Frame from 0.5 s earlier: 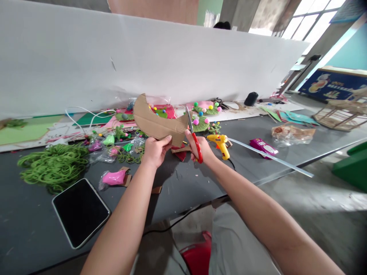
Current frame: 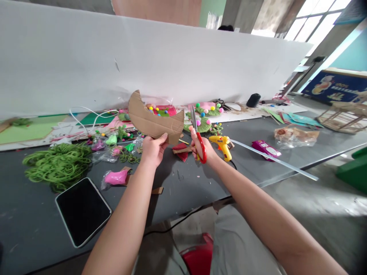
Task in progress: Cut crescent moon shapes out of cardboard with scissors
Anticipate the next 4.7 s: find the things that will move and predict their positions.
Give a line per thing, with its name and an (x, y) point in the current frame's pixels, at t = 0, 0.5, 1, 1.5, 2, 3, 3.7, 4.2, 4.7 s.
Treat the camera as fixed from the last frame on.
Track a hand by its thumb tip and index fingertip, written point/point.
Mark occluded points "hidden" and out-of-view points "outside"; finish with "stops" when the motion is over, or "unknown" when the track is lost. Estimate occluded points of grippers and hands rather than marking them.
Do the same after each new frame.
brown cardboard crescent: (155, 125) (151, 126) (169, 133) (171, 115) (176, 114) (174, 114) (175, 115) (174, 115) (179, 116)
red and yellow scissors: (199, 140) (192, 144) (204, 135) (195, 141) (190, 144) (190, 144) (191, 144) (190, 142) (195, 141)
left hand: (171, 134)/(164, 131) (170, 133)/(165, 130) (155, 129)/(152, 129) (165, 133)/(161, 129) (172, 133)/(168, 130) (172, 132)/(167, 130) (174, 134)/(170, 133) (171, 134)/(169, 133) (176, 134)/(171, 130)
right hand: (187, 130)/(193, 145) (182, 136)/(185, 150) (190, 133)/(195, 138) (183, 136)/(186, 147) (178, 135)/(182, 148) (180, 136)/(182, 150) (180, 136)/(183, 151) (180, 137)/(186, 153) (185, 135)/(188, 151)

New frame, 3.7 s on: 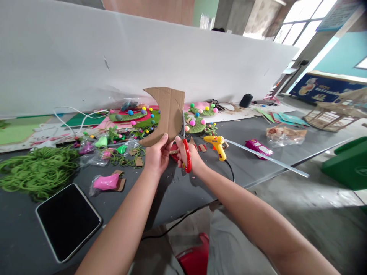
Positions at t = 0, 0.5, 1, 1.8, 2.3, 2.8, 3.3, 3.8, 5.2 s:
brown cardboard crescent: (169, 115) (168, 115) (173, 116) (173, 117) (172, 117) (174, 117) (177, 118) (175, 118) (176, 121)
red and yellow scissors: (186, 144) (185, 143) (190, 142) (192, 141) (192, 141) (193, 139) (195, 139) (193, 138) (198, 137)
right hand: (174, 137)/(178, 152) (174, 138)/(181, 154) (179, 135)/(183, 152) (181, 134)/(187, 150) (181, 134)/(190, 151) (182, 132)/(189, 149) (185, 131)/(191, 148) (183, 131)/(190, 148) (188, 130)/(197, 148)

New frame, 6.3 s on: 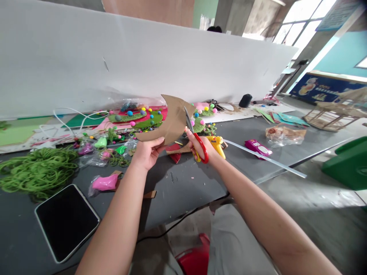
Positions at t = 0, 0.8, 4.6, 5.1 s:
brown cardboard crescent: (174, 123) (173, 148) hidden hidden
red and yellow scissors: (196, 137) (193, 153) (198, 152) (197, 152)
left hand: (166, 139)/(160, 133) (168, 132)/(164, 129) unknown
right hand: (186, 129)/(192, 149) (184, 149)/(195, 166) (191, 153)/(201, 165) (188, 153)/(202, 165)

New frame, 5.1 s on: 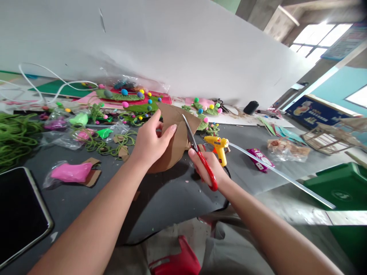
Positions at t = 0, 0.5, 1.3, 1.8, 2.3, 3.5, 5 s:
brown cardboard crescent: hidden (175, 143) (176, 146) (175, 148) (173, 150) (174, 154) (171, 158)

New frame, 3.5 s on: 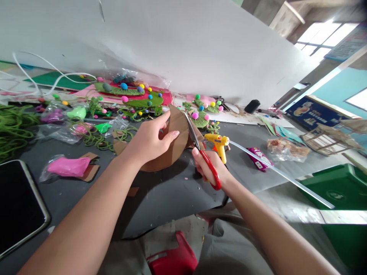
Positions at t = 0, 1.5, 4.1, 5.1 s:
brown cardboard crescent: (173, 150) (171, 154) (173, 143) (173, 146)
left hand: (179, 133)/(176, 115) (177, 139)/(176, 118) (172, 124)/(167, 110) (174, 130)/(169, 111)
right hand: (190, 151)/(202, 167) (193, 154)/(207, 168) (182, 149)/(201, 165) (189, 150)/(198, 166)

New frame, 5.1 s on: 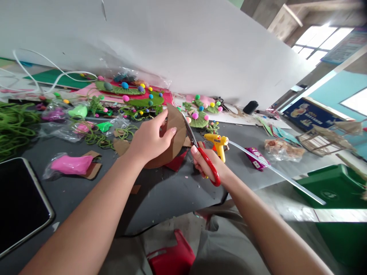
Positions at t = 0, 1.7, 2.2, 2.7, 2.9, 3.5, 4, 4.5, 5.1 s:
brown cardboard crescent: (174, 146) hidden (174, 150) (173, 148) (173, 150) (174, 152) stops

